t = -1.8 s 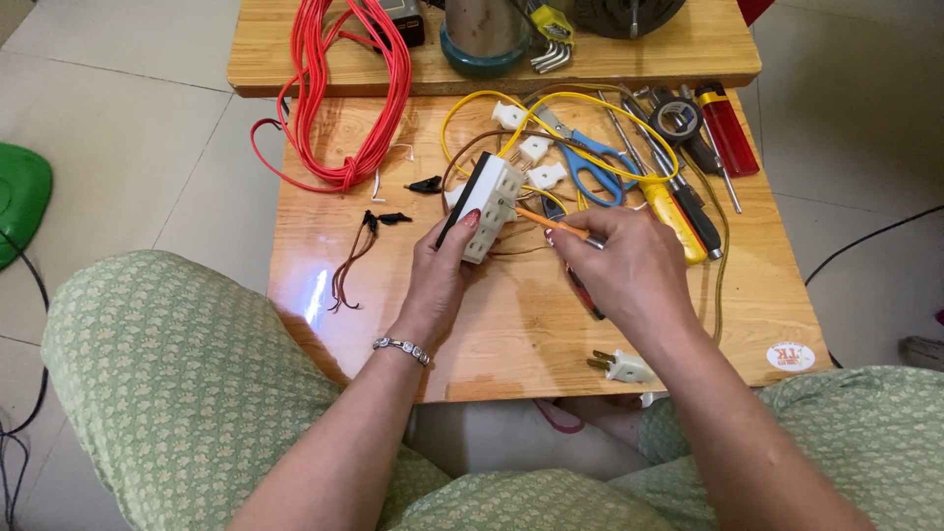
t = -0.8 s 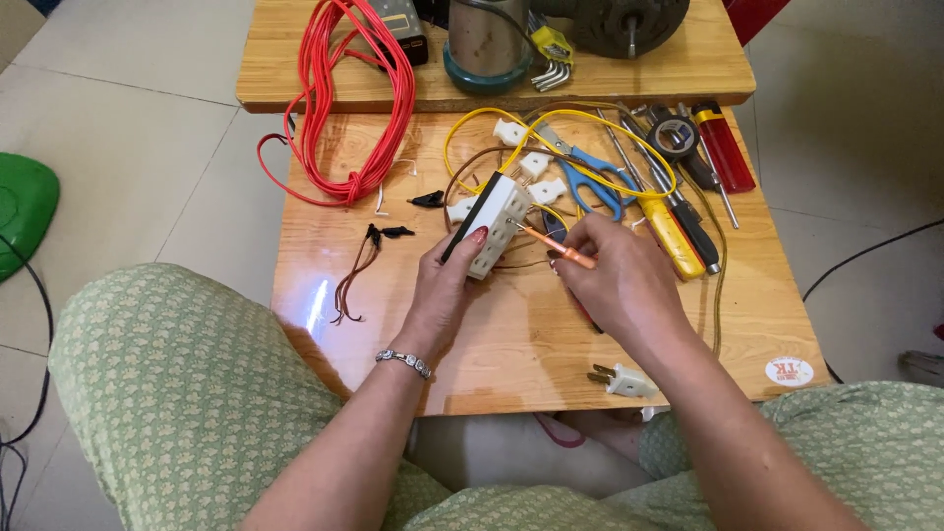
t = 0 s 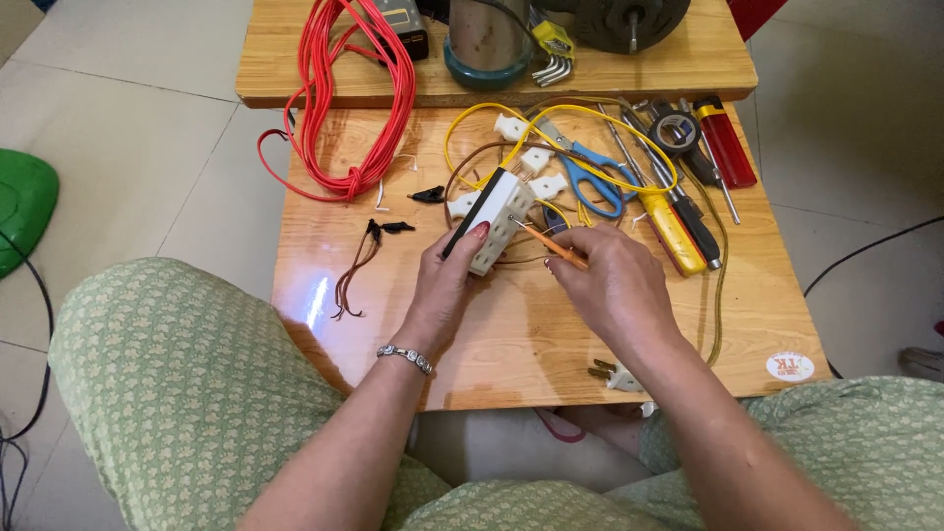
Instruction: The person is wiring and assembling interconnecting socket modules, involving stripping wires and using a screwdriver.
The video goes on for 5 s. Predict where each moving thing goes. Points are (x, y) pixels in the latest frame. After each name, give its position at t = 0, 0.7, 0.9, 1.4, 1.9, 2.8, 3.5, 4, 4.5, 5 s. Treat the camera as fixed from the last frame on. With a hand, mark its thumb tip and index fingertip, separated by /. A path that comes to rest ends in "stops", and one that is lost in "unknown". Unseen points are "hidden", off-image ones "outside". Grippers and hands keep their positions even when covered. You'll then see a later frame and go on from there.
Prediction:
white and black socket block: (490, 220) (511, 230) (511, 230) (509, 227) (500, 232) (491, 221) (491, 223) (491, 221) (490, 221) (468, 208)
orange tester screwdriver: (558, 248) (577, 242) (578, 243) (567, 233) (570, 237) (664, 250) (665, 251) (647, 250) (618, 247) (620, 238)
red and black pliers: (558, 227) (558, 227) (558, 227) (558, 227) (558, 227) (558, 227) (558, 227) (558, 227) (570, 260) (555, 246)
left hand: (484, 230)/(489, 229) (525, 252)/(515, 230) (525, 256)/(514, 232) (514, 237)/(511, 228) (515, 247)/(500, 236) (490, 227)/(481, 231) (489, 227)/(482, 230) (488, 229)/(481, 231) (485, 226)/(479, 227) (450, 216)/(455, 219)
right hand: (554, 267)/(548, 247) (542, 247)/(544, 244) (542, 247)/(545, 243) (543, 244)/(542, 240) (546, 248)/(547, 243) (643, 262)/(638, 265) (640, 263)/(640, 264) (620, 269)/(624, 263) (598, 268)/(599, 255) (590, 257)/(596, 249)

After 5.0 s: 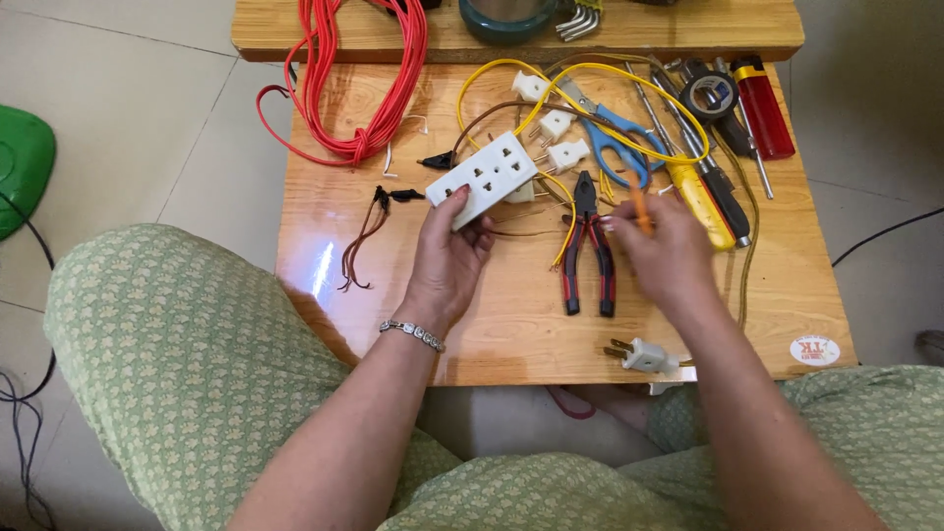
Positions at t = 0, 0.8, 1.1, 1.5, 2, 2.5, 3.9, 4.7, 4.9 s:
white and black socket block: (481, 178) (499, 180) (504, 178) (507, 180) (514, 182) stops
orange tester screwdriver: (642, 214) (527, 226) (530, 224) (530, 226) (556, 237) (548, 228) (542, 232) (559, 246) (565, 247)
left hand: (462, 186)/(467, 190) (490, 194)/(489, 194) (489, 195)/(491, 195) (496, 199)/(496, 194) (508, 207)/(501, 195) (510, 207)/(503, 198) (511, 215)/(504, 207) stops
right hand: (608, 234)/(615, 225) (538, 252)/(525, 225) (542, 246)/(530, 222) (539, 242)/(529, 221) (556, 233)/(548, 220) (554, 233)/(545, 218) (549, 235)/(540, 247) (543, 217)/(538, 257) (545, 221)/(541, 236)

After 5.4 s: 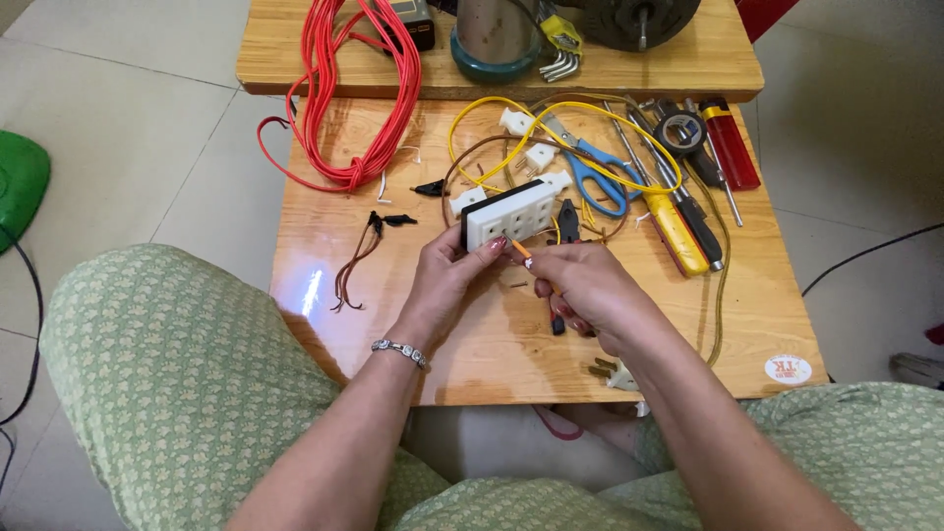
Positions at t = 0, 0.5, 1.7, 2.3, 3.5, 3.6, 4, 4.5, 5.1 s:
orange tester screwdriver: (528, 258) (524, 248) (523, 243) (534, 237) (526, 242) (526, 242) (523, 244) stops
left hand: (500, 240)/(493, 234) (490, 232)/(492, 229) (483, 224)/(489, 217) (487, 225)/(492, 219) (500, 236)/(494, 230) (501, 237)/(495, 230) (496, 237)/(490, 230) (498, 239)/(493, 234) (503, 240)/(497, 235)
right hand: (526, 254)/(527, 282) (532, 264)/(520, 251) (531, 260)/(525, 244) (543, 254)/(534, 237) (532, 255)/(528, 234) (531, 259)/(523, 238) (535, 267)/(520, 240) (543, 269)/(519, 236) (532, 257)/(520, 253)

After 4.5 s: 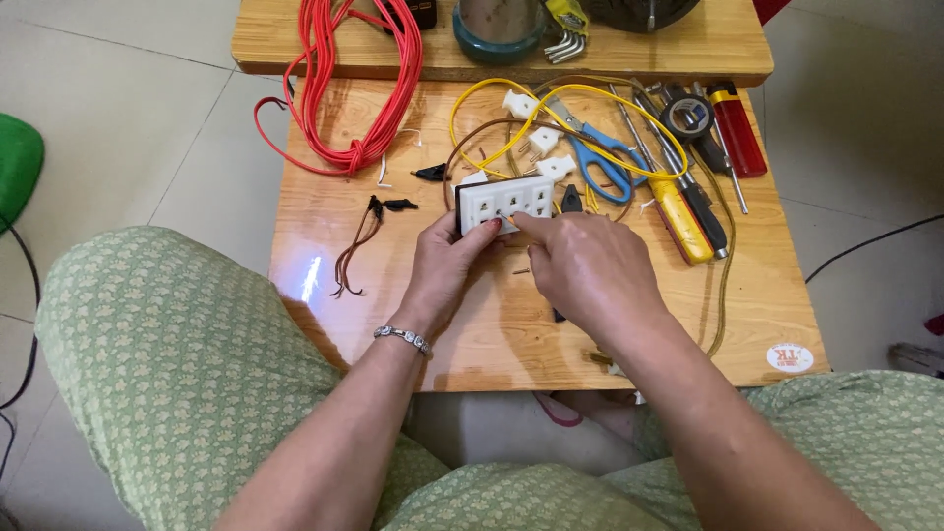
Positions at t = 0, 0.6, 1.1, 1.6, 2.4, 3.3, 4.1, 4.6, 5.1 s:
white and black socket block: (504, 205) (504, 206) (502, 222) stops
orange tester screwdriver: (513, 223) (518, 228) (532, 266) (512, 258) (516, 263) (541, 299) (514, 265) (540, 301) (512, 263)
left hand: (499, 225)/(494, 220) (505, 226)/(498, 222) (504, 244)/(493, 239) (491, 246)/(481, 238) (498, 258)/(488, 238) stops
right hand: (544, 255)/(521, 222) (534, 244)/(522, 239) (531, 262)/(522, 264) (522, 274)/(521, 282) (519, 271)/(520, 297) (524, 274)/(507, 276) (524, 278)/(509, 279) (530, 276)/(503, 286) (519, 275)/(516, 284)

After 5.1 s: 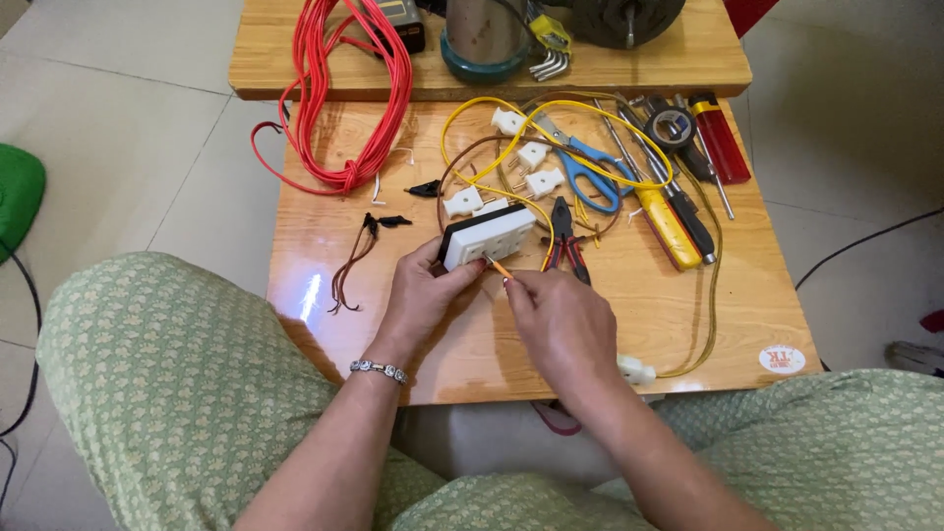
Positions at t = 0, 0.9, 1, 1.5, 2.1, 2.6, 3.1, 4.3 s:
orange tester screwdriver: (504, 273) (531, 308) (525, 296) (513, 279) (511, 282) (529, 304) (512, 277) (514, 284)

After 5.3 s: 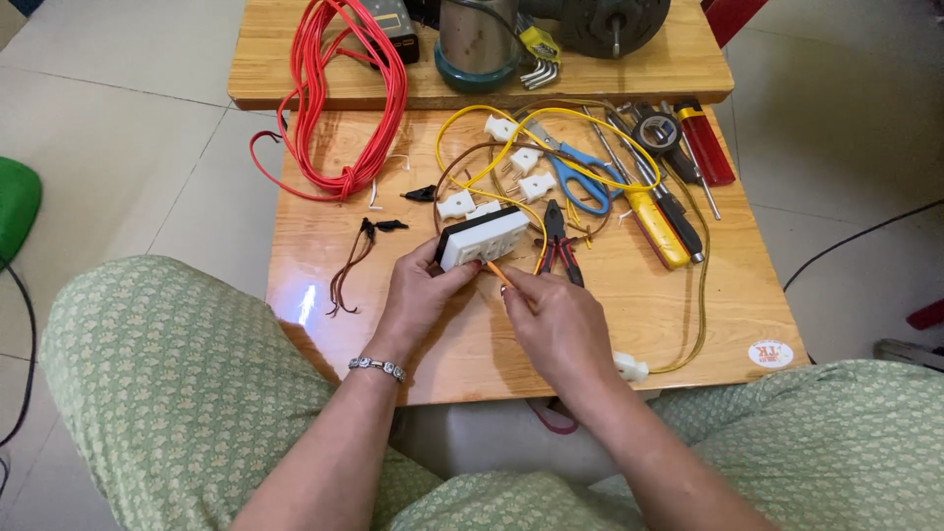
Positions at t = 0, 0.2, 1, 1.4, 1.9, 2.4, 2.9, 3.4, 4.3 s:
orange tester screwdriver: (501, 276) (502, 274) (528, 305) (520, 284) (508, 279) (504, 275) (516, 280) (521, 279) (513, 281)
right hand: (510, 299)/(503, 275) (507, 288)/(506, 280) (515, 290)/(502, 296) (515, 299)/(515, 283) (509, 298)/(514, 282) (516, 292)/(514, 291) (510, 293)/(514, 283) (521, 293)/(521, 282) (509, 294)/(505, 283)

